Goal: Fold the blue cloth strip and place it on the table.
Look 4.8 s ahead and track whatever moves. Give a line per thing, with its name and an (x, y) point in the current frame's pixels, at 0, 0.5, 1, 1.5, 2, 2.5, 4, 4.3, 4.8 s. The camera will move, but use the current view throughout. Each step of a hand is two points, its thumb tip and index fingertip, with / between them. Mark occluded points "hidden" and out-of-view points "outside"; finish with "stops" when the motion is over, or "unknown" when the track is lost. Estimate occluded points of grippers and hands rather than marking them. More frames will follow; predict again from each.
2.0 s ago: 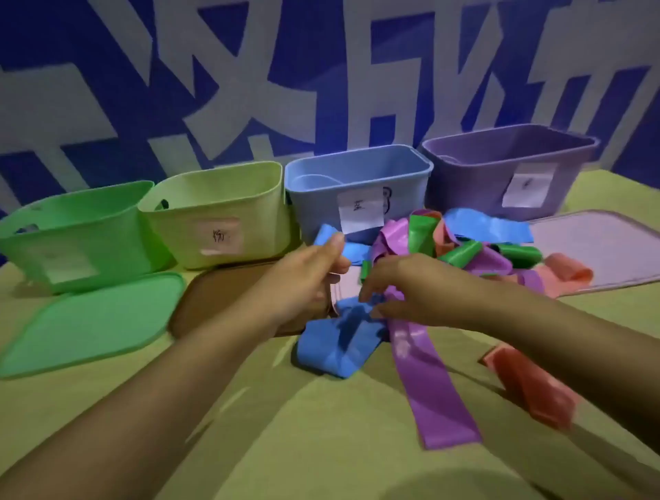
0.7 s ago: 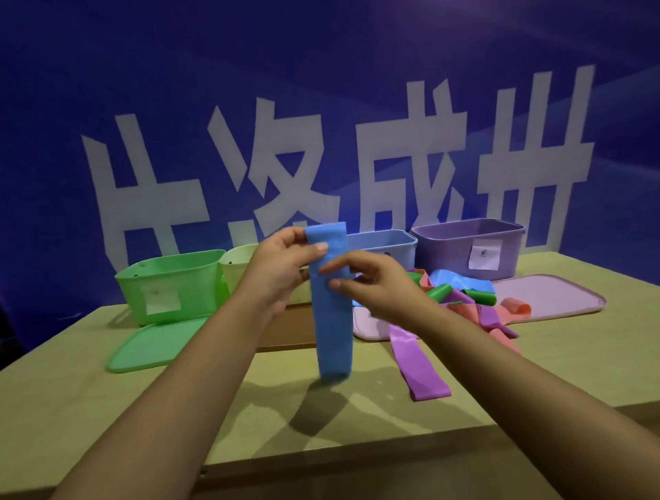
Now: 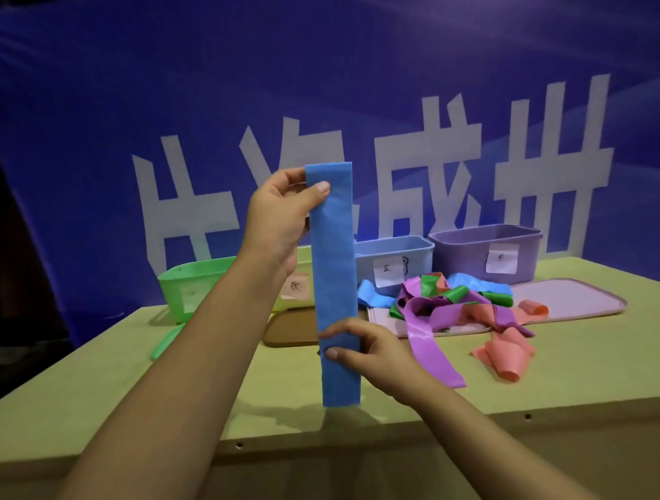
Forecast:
blue cloth strip: (335, 285) (328, 307) (320, 301) (316, 306) (332, 361) (326, 361) (331, 384) (347, 439) (331, 367)
blue cloth strip: (373, 295) (373, 295) (373, 295) (373, 295) (363, 288) (366, 293) (366, 336) (334, 384) (367, 376)
left hand: (326, 188)/(321, 175) (308, 201)/(297, 194) (294, 205)/(298, 183) (293, 222)/(298, 207) (314, 277)/(321, 264) (296, 285)/(302, 272) (332, 317)/(336, 291) (333, 318)/(339, 314) (329, 329)/(344, 320)
right hand: (324, 348)/(321, 338) (330, 397)/(320, 393) (338, 409)/(329, 409) (365, 307)/(354, 301) (352, 308)/(350, 304) (364, 311)/(363, 301) (364, 320)/(368, 334) (352, 309)/(359, 286) (380, 300)/(375, 297)

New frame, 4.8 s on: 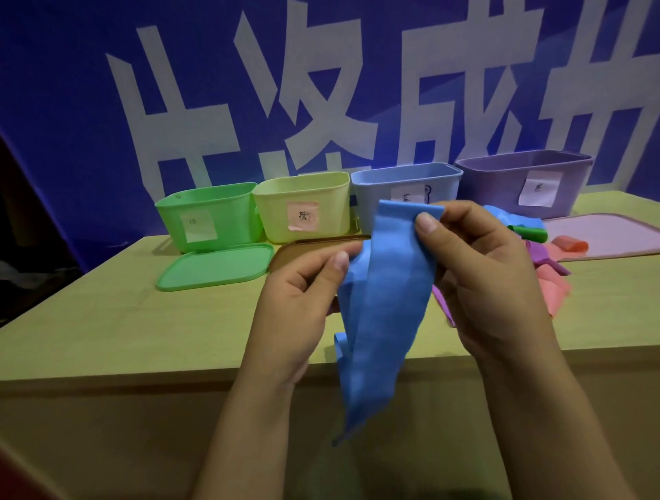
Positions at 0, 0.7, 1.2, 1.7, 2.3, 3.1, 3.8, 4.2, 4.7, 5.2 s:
blue cloth strip: (352, 299) (364, 354) (354, 348) (353, 356) (345, 352) (328, 305) (337, 291) (329, 305) (312, 293) (294, 287)
blue cloth strip: (390, 309) (369, 352) (362, 347) (356, 354) (346, 351) (331, 304) (338, 291) (331, 305) (313, 293) (296, 287)
left hand: (350, 255)/(369, 245) (347, 262)/(371, 248) (340, 259)/(362, 250) (342, 272)/(354, 253) (344, 253)/(353, 249) (313, 194)/(330, 190) (310, 175)/(330, 171) (308, 175)/(329, 174) (282, 170)/(300, 171) (257, 159)/(277, 161)
right hand: (418, 221)/(413, 216) (379, 260)/(377, 258) (371, 258)/(370, 257) (380, 284)/(387, 270) (356, 287)/(343, 279) (315, 353)/(297, 343) (354, 302)/(359, 306) (328, 346)/(317, 346) (314, 405)/(304, 407) (324, 413)/(312, 421)

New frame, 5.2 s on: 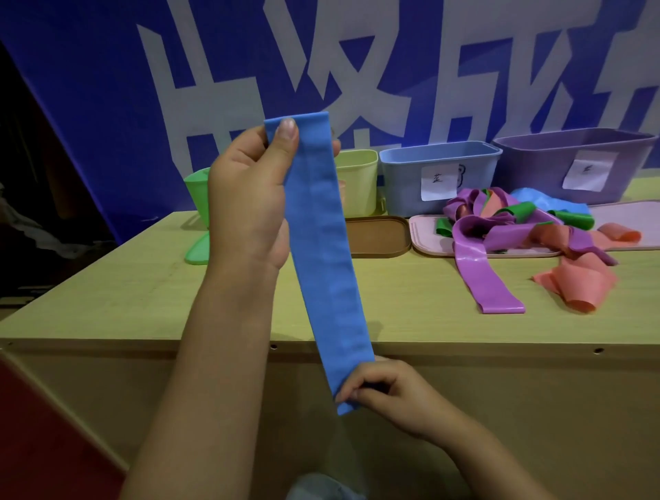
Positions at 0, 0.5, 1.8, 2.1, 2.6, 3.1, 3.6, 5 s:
blue cloth strip: (324, 263) (361, 250) (415, 292) (413, 284) (411, 283) (411, 283) (415, 287) (436, 290)
blue cloth strip: (326, 263) (363, 250) (416, 292) (415, 284) (413, 283) (413, 284) (417, 287) (438, 290)
blue cloth strip: (548, 201) (548, 201) (548, 201) (535, 185) (544, 172) (544, 93) (551, 92) (464, 263)
left hand: (291, 128)/(311, 130) (335, 129)/(356, 129) (393, 218)/(415, 205) (388, 217)/(411, 204) (386, 213)/(407, 199) (386, 199)/(412, 179) (388, 194)/(412, 171) (398, 205)/(435, 181)
right hand: (347, 389)/(336, 396) (429, 312)/(412, 309) (556, 197)/(572, 215) (559, 191)/(569, 198) (566, 158)/(563, 175) (566, 23)/(539, 42) outside (451, 190)/(473, 170)

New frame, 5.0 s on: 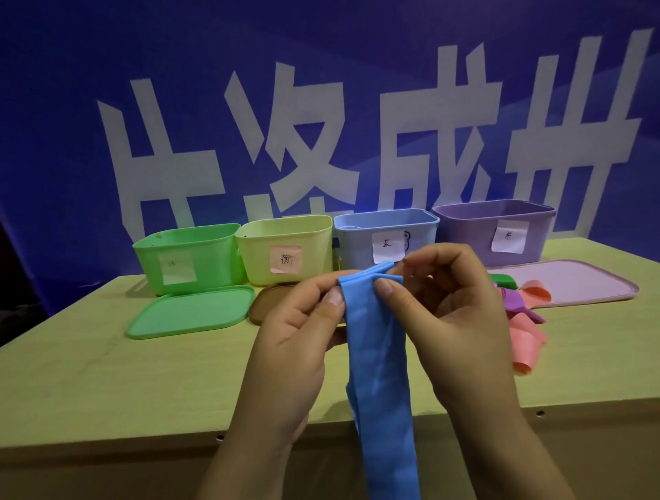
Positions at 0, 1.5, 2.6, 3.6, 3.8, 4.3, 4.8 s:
blue cloth strip: (375, 381) (347, 376) (361, 324) (389, 301) (391, 306) (391, 323) (388, 326)
blue cloth strip: (377, 381) (348, 376) (361, 324) (389, 301) (391, 306) (391, 323) (388, 326)
blue cloth strip: (382, 381) (349, 376) (358, 324) (387, 302) (389, 308) (389, 324) (387, 328)
left hand: (338, 294)/(369, 273) (353, 271)/(362, 245) (350, 195)/(369, 186) (375, 209)/(376, 213) (377, 222)/(373, 228) (376, 259)/(369, 264) (381, 271)/(375, 275)
right hand: (382, 285)/(399, 265) (349, 329)/(337, 314) (336, 376)/(310, 362) (387, 351)/(377, 316) (391, 356)/(383, 327) (386, 356)/(378, 351) (383, 355)/(383, 353)

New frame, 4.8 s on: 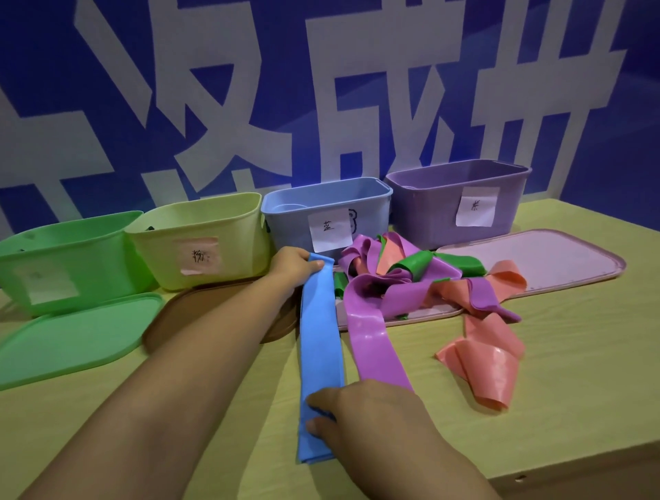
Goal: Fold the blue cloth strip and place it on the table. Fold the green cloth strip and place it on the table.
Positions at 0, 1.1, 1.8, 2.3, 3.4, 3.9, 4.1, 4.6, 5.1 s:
blue cloth strip: (321, 350) (294, 414) stops
blue cloth strip: (321, 350) (294, 414) stops
blue cloth strip: (321, 350) (294, 414) stops
green cloth strip: (340, 283) (353, 270) (351, 201) (216, 367) hidden hidden hidden outside outside
left hand: (324, 262)/(317, 267) (348, 265)/(352, 264) (322, 153)/(329, 148) (210, 258)/(235, 235) unknown
right hand: (303, 407)/(310, 395) (315, 378)/(321, 369) (329, 309)/(335, 277) (394, 225)/(425, 156) unknown

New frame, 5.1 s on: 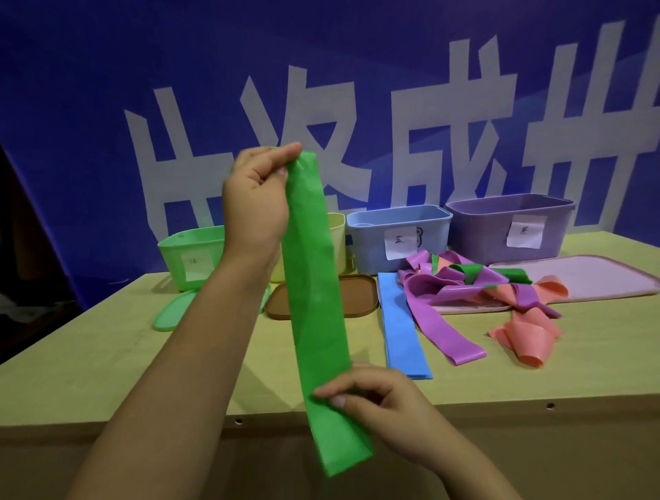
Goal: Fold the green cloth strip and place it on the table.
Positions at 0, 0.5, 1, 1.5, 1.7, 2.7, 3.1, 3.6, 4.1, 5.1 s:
green cloth strip: (318, 309) (317, 290) (341, 341) (403, 390) (399, 384) (371, 387) (369, 398) (360, 409) (378, 455) (358, 418)
green cloth strip: (469, 272) (469, 272) (469, 272) (458, 268) (436, 264) (435, 220) (403, 285) (379, 304) (377, 365) (411, 376)
left hand: (280, 169)/(296, 142) (292, 162)/(294, 141) (336, 246)/(337, 216) (384, 329)/(385, 301) (382, 332)/(384, 303) (344, 323)/(357, 310) (333, 303)/(365, 312) (316, 299)/(367, 322) (344, 315)/(362, 317) (356, 340)/(378, 333)
right hand: (329, 394)/(309, 383) (334, 416)/(326, 415) (371, 469)/(347, 448) (455, 269)/(449, 260) (453, 274)/(448, 272) (448, 183)/(449, 170) (409, 246)/(405, 234) (391, 269)/(382, 265) (380, 357)/(382, 357) (425, 311)/(408, 291)

